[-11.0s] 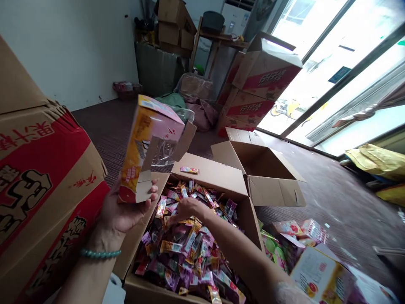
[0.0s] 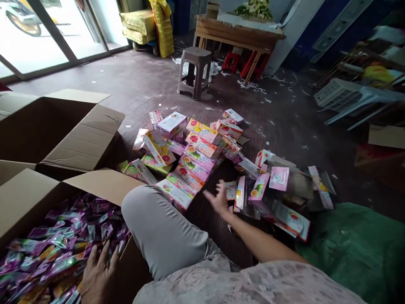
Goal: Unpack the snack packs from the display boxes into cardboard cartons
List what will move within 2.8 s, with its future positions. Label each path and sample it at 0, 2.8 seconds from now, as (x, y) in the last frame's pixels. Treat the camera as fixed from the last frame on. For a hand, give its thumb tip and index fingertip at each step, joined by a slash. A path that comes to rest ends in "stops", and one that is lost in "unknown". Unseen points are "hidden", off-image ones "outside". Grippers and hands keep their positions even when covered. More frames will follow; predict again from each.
green display box: (173, 195) outside
left hand: (106, 267)/(118, 249) outside

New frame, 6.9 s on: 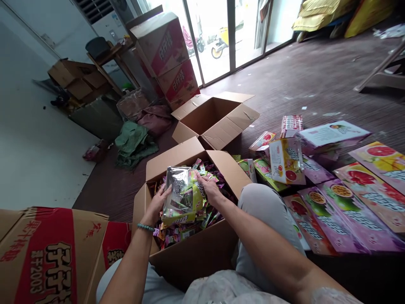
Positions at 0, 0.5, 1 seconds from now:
green display box: (182, 194) (177, 192) (175, 182)
left hand: (172, 187)/(168, 182) (165, 181)/(168, 176) (162, 174)/(161, 165)

